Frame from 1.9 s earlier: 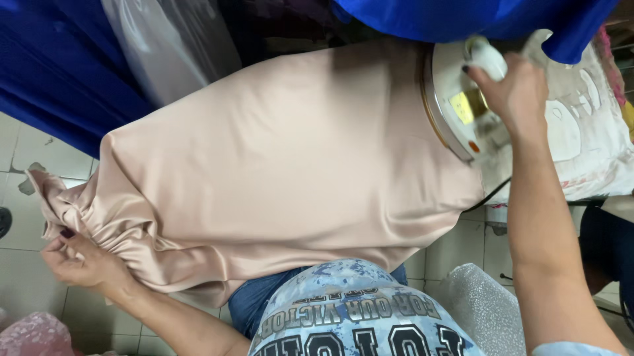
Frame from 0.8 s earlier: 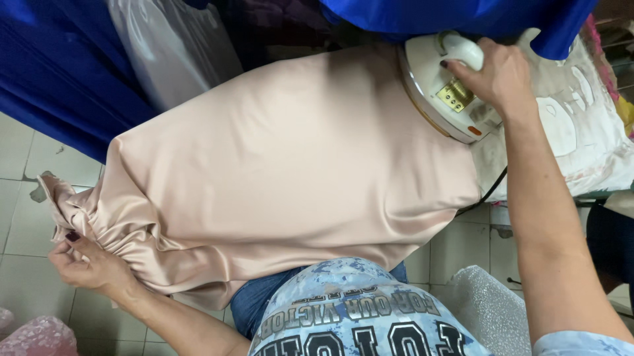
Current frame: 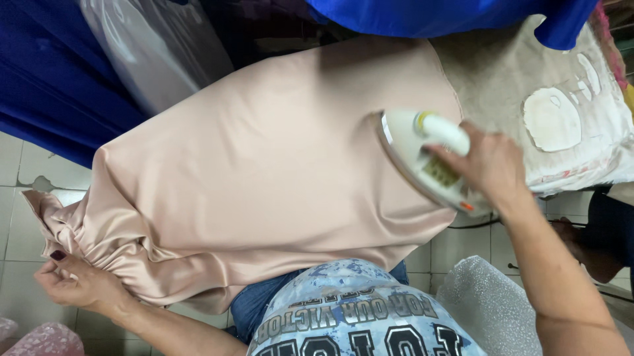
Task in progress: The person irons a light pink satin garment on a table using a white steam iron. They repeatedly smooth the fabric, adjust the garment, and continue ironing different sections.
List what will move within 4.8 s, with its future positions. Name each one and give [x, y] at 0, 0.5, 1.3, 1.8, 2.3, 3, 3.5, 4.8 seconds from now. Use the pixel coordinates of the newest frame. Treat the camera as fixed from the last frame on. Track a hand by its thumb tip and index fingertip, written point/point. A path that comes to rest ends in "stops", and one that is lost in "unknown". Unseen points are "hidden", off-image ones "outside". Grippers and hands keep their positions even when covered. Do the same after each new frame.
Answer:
white steam iron: [433, 161] [466, 124] [448, 90] [452, 178] [439, 105] [419, 192] [411, 89] [428, 69]
left hand: [56, 262]/[64, 268] [54, 259]/[67, 265] [54, 253]/[67, 260] [55, 258]/[67, 265] [55, 259]/[66, 268] [44, 265]/[56, 273] [36, 258]/[53, 267] [54, 256]/[64, 259]
right hand: [429, 152]/[455, 136] [464, 92]/[500, 99] [446, 54]/[477, 60] [450, 160]/[475, 155] [438, 83]/[467, 78] [423, 184]/[441, 172] [401, 64]/[438, 65] [419, 35]/[456, 53]

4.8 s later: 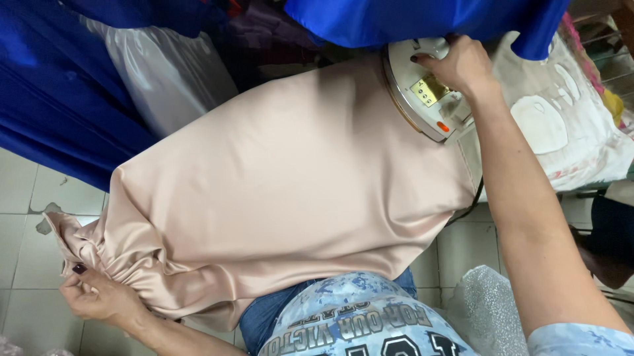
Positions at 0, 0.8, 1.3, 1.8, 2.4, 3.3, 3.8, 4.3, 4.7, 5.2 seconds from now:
white steam iron: [426, 87] [408, 123] [349, 169] [323, 110] [247, 207] [316, 130] [254, 203] [235, 205] [356, 102] [448, 178]
left hand: [78, 275]/[87, 278] [79, 281]/[85, 281] [73, 289]/[87, 294] [69, 285]/[86, 291] [72, 287]/[89, 292] [74, 287]/[92, 291] [78, 283]/[93, 283] [82, 280]/[89, 281] [73, 290]/[88, 294] [73, 294]/[91, 299]
right hand: [415, 58]/[450, 72] [399, 112]/[420, 98] [337, 182]/[335, 156] [302, 102]/[323, 85] [227, 229]/[233, 197] [294, 126]/[312, 108] [235, 222]/[235, 196] [213, 222]/[211, 194] [333, 93]/[347, 72] [445, 168]/[463, 152]

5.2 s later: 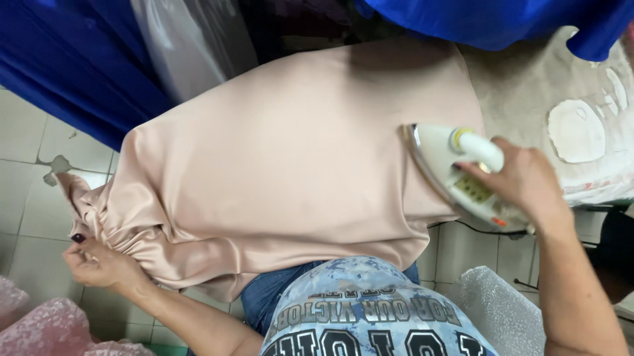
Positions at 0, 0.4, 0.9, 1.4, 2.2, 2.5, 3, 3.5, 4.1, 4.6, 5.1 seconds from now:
white steam iron: [466, 176] [457, 133] [456, 101] [477, 177] [477, 128] [470, 189] [445, 78] [415, 155] [400, 99] [376, 117] [315, 122]
right hand: [464, 165]/[486, 151] [452, 121]/[475, 107] [442, 85]/[474, 79] [476, 167]/[498, 160] [473, 105]/[511, 102] [466, 177]/[498, 175] [434, 62]/[457, 47] [405, 163]/[423, 143] [384, 100]/[398, 83] [359, 123]/[377, 103] [293, 129]/[304, 107]

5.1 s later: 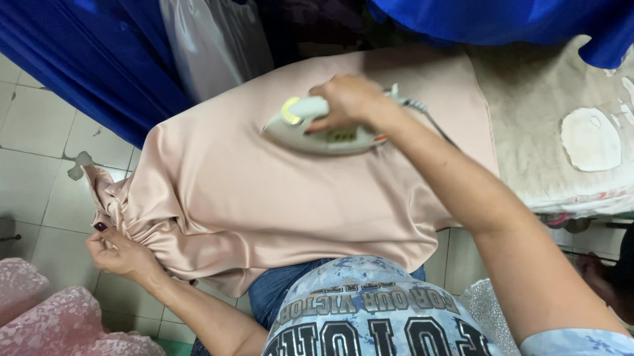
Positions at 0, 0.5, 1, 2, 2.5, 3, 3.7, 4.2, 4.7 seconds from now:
white steam iron: [330, 124] [330, 156] [528, 99] [632, 123] stops
light pink satin garment: [301, 167] [301, 166] [303, 163] [299, 158] [301, 162] [266, 157] [287, 170] [334, 159] [362, 174]
left hand: [101, 235]/[112, 239] [94, 235]/[109, 242] [104, 235]/[109, 236] [89, 230]/[104, 242] [67, 230]/[83, 237] outside/[6, 148] [61, 160]/[79, 179] outside/[20, 166] [128, 168]/[117, 168]
right hand: [308, 130]/[319, 110] [297, 166]/[311, 145] [499, 79]/[529, 87] [629, 91]/outside [425, 171]/[446, 135] [419, 77]/[430, 56] [406, 240]/[396, 236] unknown

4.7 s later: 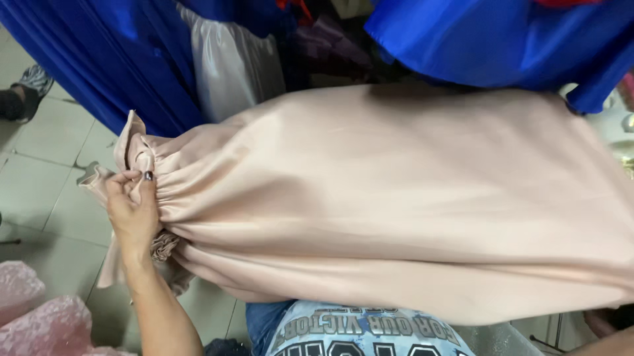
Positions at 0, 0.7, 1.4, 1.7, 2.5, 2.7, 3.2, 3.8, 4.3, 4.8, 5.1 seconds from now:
white steam iron: [622, 143] [622, 143] [622, 143] [600, 174] [529, 212] [534, 176] [534, 138] [541, 162] [512, 147] [482, 168] [463, 116]
light pink satin garment: [362, 196] [336, 190] [333, 188] [322, 192] [321, 190] [321, 192] [325, 189] [320, 190] [323, 192] [314, 190] [322, 189]
left hand: [142, 176]/[132, 176] [117, 203]/[124, 205] [173, 185]/[156, 189] [172, 194]/[151, 198] [183, 192]/[161, 197] [183, 193]/[162, 197] [183, 191]/[162, 196] [183, 192]/[161, 201] [183, 191]/[163, 194] [184, 192]/[161, 199] [183, 189]/[163, 193]
right hand: [633, 239]/[624, 247] [546, 228]/[571, 239] [484, 234]/[506, 212] [632, 144]/[628, 134] [530, 205]/[565, 205] [524, 166]/[565, 165] [517, 114]/[553, 110] [525, 159]/[558, 160] [495, 134]/[522, 118] [466, 195]/[489, 181] [449, 109]/[480, 96]

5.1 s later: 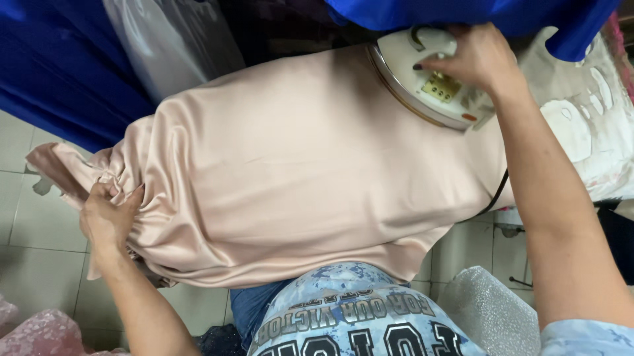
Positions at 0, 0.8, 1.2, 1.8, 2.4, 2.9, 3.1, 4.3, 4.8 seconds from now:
white steam iron: [432, 77] [383, 138] [350, 56] [337, 90] [351, 158] [531, 154] [528, 186] [427, 186] [410, 97]
left hand: [138, 189]/[115, 196] [139, 190]/[116, 201] [138, 188]/[106, 186] [139, 187]/[117, 194] [138, 189]/[114, 199] [139, 191]/[117, 201] [140, 194]/[117, 205] [138, 193]/[114, 204] [136, 190]/[114, 201]
right hand: [421, 66]/[453, 48] [375, 143]/[392, 114] [328, 41]/[357, 35] [316, 77]/[337, 46] [334, 156]/[351, 126] [521, 129]/[555, 118] [527, 163]/[560, 158] [421, 192]/[442, 166] [397, 95]/[424, 78]

